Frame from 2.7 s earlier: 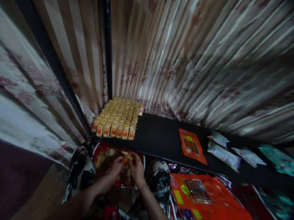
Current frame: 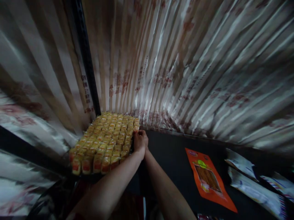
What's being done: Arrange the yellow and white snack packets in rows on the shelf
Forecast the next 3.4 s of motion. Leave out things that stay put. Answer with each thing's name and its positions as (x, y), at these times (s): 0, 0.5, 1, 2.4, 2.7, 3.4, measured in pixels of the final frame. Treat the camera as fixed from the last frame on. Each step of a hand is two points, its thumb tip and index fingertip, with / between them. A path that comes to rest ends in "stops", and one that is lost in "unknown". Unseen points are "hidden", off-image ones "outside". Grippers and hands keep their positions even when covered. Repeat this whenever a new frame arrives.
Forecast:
yellow snack packet with red label: hidden hidden hidden (85, 207) (96, 209) (136, 176)

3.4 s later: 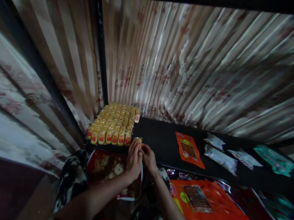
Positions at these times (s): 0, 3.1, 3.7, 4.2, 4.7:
yellow snack packet with red label: (138, 142) (137, 120) stops
yellow snack packet with red label: hidden hidden hidden (114, 165) (125, 165)
left hand: (140, 152)/(141, 143) (100, 164)/(101, 162) (105, 161)/(104, 160) (108, 165)/(108, 160) (123, 162)/(124, 154)
right hand: (139, 148)/(139, 146) (107, 165)/(105, 163) unknown

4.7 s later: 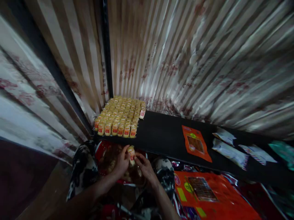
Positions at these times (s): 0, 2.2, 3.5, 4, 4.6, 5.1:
yellow snack packet with red label: (131, 155) (142, 116) stops
yellow snack packet with red label: hidden hidden hidden (113, 147) (118, 156) (137, 146)
left hand: (129, 153)/(130, 146) (151, 123)/(153, 119) unknown
right hand: (135, 157)/(133, 155) (145, 123)/(146, 120) unknown

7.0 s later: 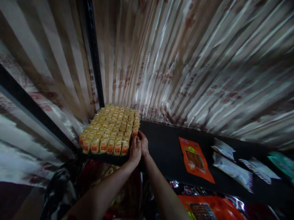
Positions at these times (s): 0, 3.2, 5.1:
yellow snack packet with red label: hidden (124, 169) (134, 133)
left hand: (138, 141)/(137, 136) (121, 176)/(118, 174) unknown
right hand: (137, 136)/(136, 131) (127, 176)/(126, 173) (136, 136)/(137, 131)

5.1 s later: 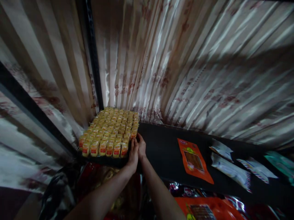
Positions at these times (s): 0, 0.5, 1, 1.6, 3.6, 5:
yellow snack packet with red label: hidden hidden hidden hidden (101, 193) (134, 143)
right hand: (134, 138)/(136, 133) (137, 135)/(138, 131) (135, 134)/(136, 129) (137, 137)/(138, 133) (106, 199)/(104, 188) (136, 145)/(135, 141)

